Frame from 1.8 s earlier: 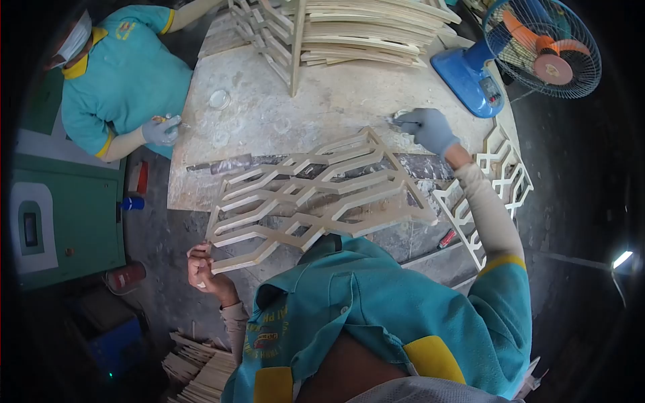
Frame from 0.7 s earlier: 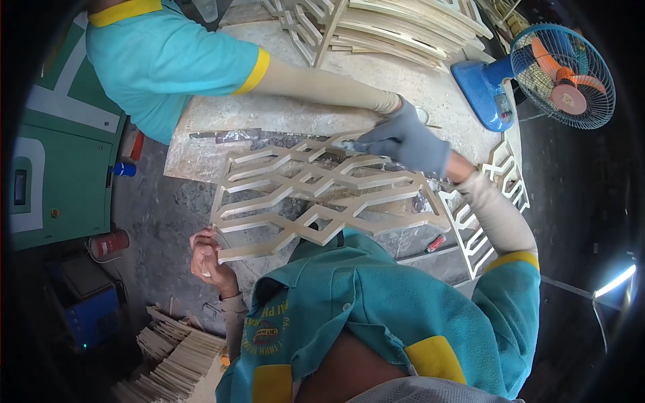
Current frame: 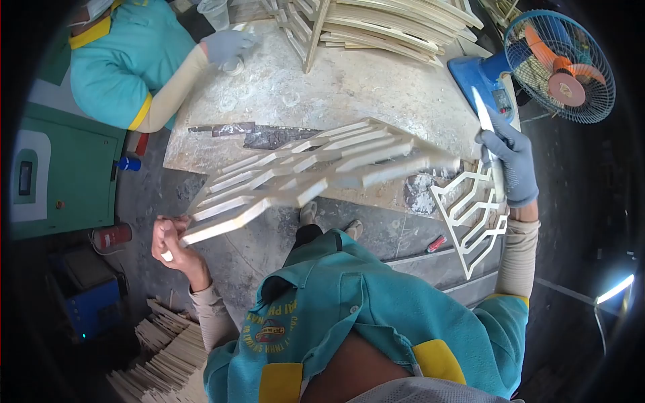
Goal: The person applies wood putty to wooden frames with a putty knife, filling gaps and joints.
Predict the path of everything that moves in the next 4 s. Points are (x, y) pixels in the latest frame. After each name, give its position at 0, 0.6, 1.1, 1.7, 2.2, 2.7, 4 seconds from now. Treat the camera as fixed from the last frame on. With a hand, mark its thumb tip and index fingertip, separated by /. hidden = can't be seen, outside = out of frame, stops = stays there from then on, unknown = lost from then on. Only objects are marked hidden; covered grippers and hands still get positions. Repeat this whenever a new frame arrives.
wooden lattice frame: (307, 171) (261, 130) (250, 144) (266, 148) (272, 145) (273, 146) (263, 148)
putty knife: (488, 136) (393, 167) (352, 142) (356, 141) (367, 142) (349, 148) (347, 141)
left hand: (165, 223)/(181, 228) (143, 154)/(147, 176) (113, 177)/(124, 200) (116, 191)/(124, 214) (112, 193)/(123, 213) (110, 196)/(121, 222) (107, 198)/(117, 226)
right hand: (483, 137)/(478, 112) (388, 174)/(387, 152) (349, 149)/(348, 132) (364, 150)/(356, 132) (374, 150)/(367, 136) (352, 160)/(345, 142) (350, 150)/(342, 131)

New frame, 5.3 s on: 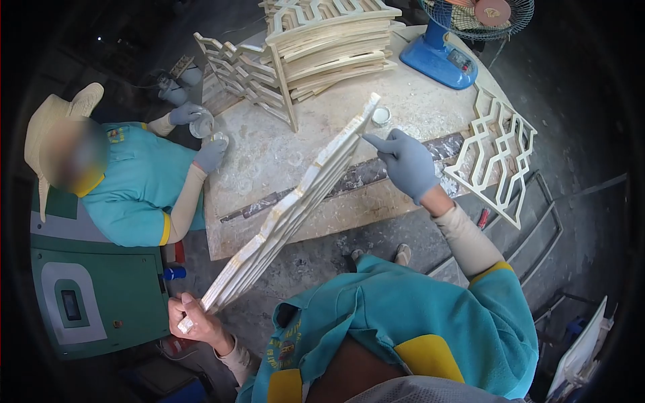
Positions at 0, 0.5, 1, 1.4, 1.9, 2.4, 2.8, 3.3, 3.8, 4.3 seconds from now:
wooden lattice frame: (290, 209) (292, 204) (296, 206) (306, 203) (309, 219) (282, 224) (237, 179) (282, 198) (327, 206) (365, 186)
putty knife: (375, 142) (383, 145) (395, 152) (391, 167) (403, 215) (358, 184) (373, 185) (382, 186) (434, 206) (450, 207)
left hand: (181, 292)/(193, 313) (178, 288)/(190, 307) (180, 286)/(192, 305) (184, 290)/(195, 306) (192, 275)/(194, 302) (224, 224)/(174, 210) (179, 250)/(153, 256) (232, 245)/(229, 232) (289, 225)/(286, 212) (302, 213)/(299, 200)
right hand: (385, 148)/(368, 135) (393, 156)/(381, 139) (398, 166)/(392, 155) (408, 177)/(389, 164) (383, 224)/(374, 203) (323, 192)/(332, 175) (368, 111)/(372, 109) (385, 155)/(382, 167) (429, 215)/(427, 200) (449, 219)/(447, 203)

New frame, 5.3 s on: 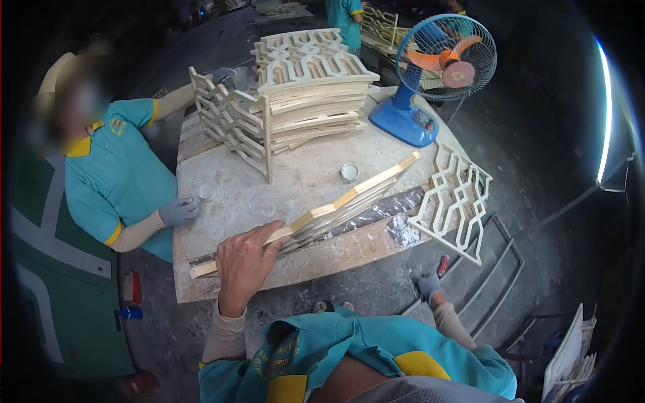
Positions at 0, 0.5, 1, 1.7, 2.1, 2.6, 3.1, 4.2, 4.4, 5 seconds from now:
wooden lattice frame: (322, 215) (325, 222) (305, 246) (286, 239) (275, 240) (275, 244) (276, 244) (288, 248) (286, 245) (277, 239)
putty knife: (416, 280) (410, 279) (439, 233) (421, 190) (413, 175) (379, 176) (382, 167) (362, 166) stops
left hand: (284, 240)/(277, 225) (286, 249)/(278, 231) (240, 285)/(226, 261) (217, 277)/(214, 269) (195, 269)/(202, 275) (177, 271)/(185, 278) (165, 270)/(173, 282) (163, 270)/(170, 284) (162, 267)/(170, 281) (158, 261)/(165, 275)
right hand: (411, 271)/(415, 284) (403, 277)/(404, 288) (434, 231)/(432, 235) (417, 191)/(415, 196) (411, 176)/(411, 172) (379, 177)/(380, 175) (383, 169)/(387, 168) (357, 166)/(359, 165) (357, 168)/(360, 167) (363, 169)/(362, 171)

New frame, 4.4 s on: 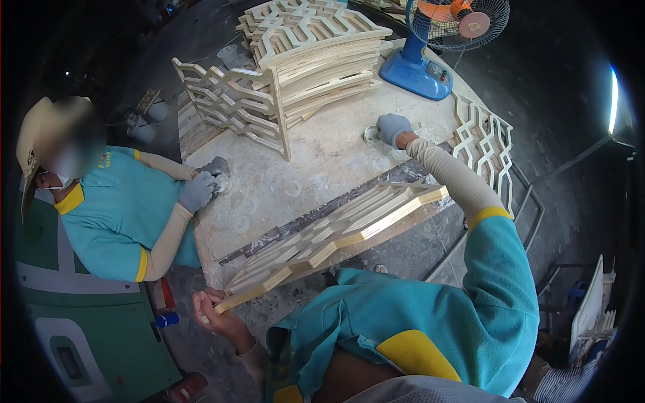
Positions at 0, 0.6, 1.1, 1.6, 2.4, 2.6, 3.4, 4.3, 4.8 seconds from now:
wooden lattice frame: (331, 234) (321, 231) (311, 212) (348, 187) (365, 176) (370, 177) (371, 190) (375, 185) (376, 188)
putty knife: (388, 129) (392, 131) (449, 145) (465, 177) (436, 227) (433, 222) (368, 117) (363, 113) (362, 117)
left hand: (201, 293)/(212, 304) (194, 288)/(206, 299) (192, 257)/(201, 275) (236, 201)/(241, 203) (255, 171)/(256, 173) (258, 169)/(258, 171) (250, 240)/(234, 215) (374, 286)/(381, 271) (372, 286)/(379, 273)
right hand: (382, 132)/(384, 130) (390, 132)/(389, 134) (445, 139)/(442, 141) (464, 173)/(457, 163) (435, 222)/(424, 214) (433, 216)/(421, 207) (362, 106)/(350, 102) stops

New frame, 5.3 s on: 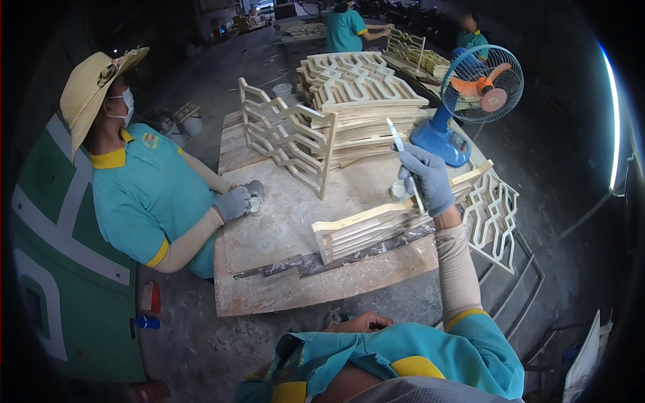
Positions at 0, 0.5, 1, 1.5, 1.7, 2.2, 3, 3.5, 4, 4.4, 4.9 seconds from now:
wooden lattice frame: (398, 217) (384, 219) (383, 218) (379, 216) (380, 219) (376, 210) (390, 216) (398, 218) (404, 226) (408, 231) (403, 229)
putty knife: (404, 161) (407, 159) (407, 155) (404, 152) (406, 154) (395, 148) (400, 161) (406, 169) (413, 174) (415, 186) (435, 175)
left hand: (361, 314)/(367, 303) (328, 317)/(336, 308) (312, 317)/(319, 309) (307, 317)/(313, 309) (304, 318)/(311, 311) (303, 319)/(309, 312) (317, 326)/(321, 319) unknown
right hand: (403, 154)/(396, 150) (406, 151)/(400, 146) (403, 147)/(399, 143) (402, 147)/(398, 143) (405, 150)/(402, 145) (392, 142)/(389, 139) (400, 157)/(393, 153) (406, 166)/(397, 158) (414, 171)/(402, 164) (417, 185)/(405, 175) (435, 178)/(426, 164)

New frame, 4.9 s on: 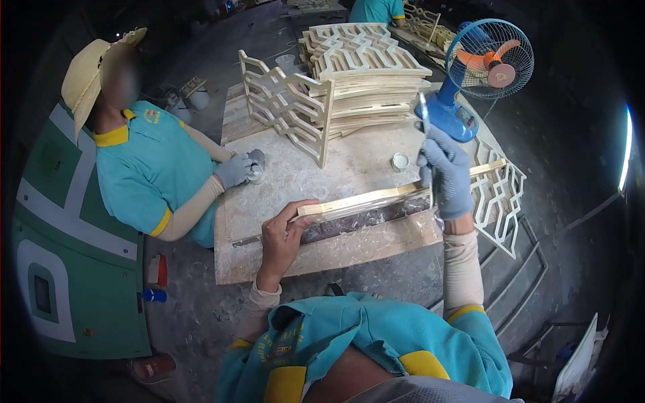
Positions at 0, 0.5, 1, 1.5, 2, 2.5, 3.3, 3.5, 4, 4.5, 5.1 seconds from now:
wooden lattice frame: (393, 196) (425, 186) (441, 195) (445, 197) (450, 193) (454, 197) (461, 198) (461, 199) (462, 197) (458, 181) (460, 193)
putty knife: (427, 141) (429, 210) (411, 225) (426, 223) (428, 226) (435, 231) (423, 244) (454, 231) (422, 242) (419, 212) (430, 226)
left hand: (312, 216)/(314, 204) (354, 207)/(355, 196) (369, 223)/(372, 206) (374, 224)/(376, 210) (387, 227)/(391, 210) (394, 236)/(397, 218) (398, 235)/(399, 218) (397, 237)/(400, 219) (395, 232)/(396, 214) (395, 209)/(393, 195) (396, 225)/(399, 209)
right hand: (426, 144)/(418, 130) (432, 231)/(432, 205) (429, 248)/(412, 219) (435, 251)/(429, 220) (427, 247)/(430, 222) (432, 253)/(437, 225) (429, 264)/(432, 233) (444, 256)/(448, 225) (428, 260)/(430, 233) (412, 227)/(424, 203) (429, 245)/(436, 220)

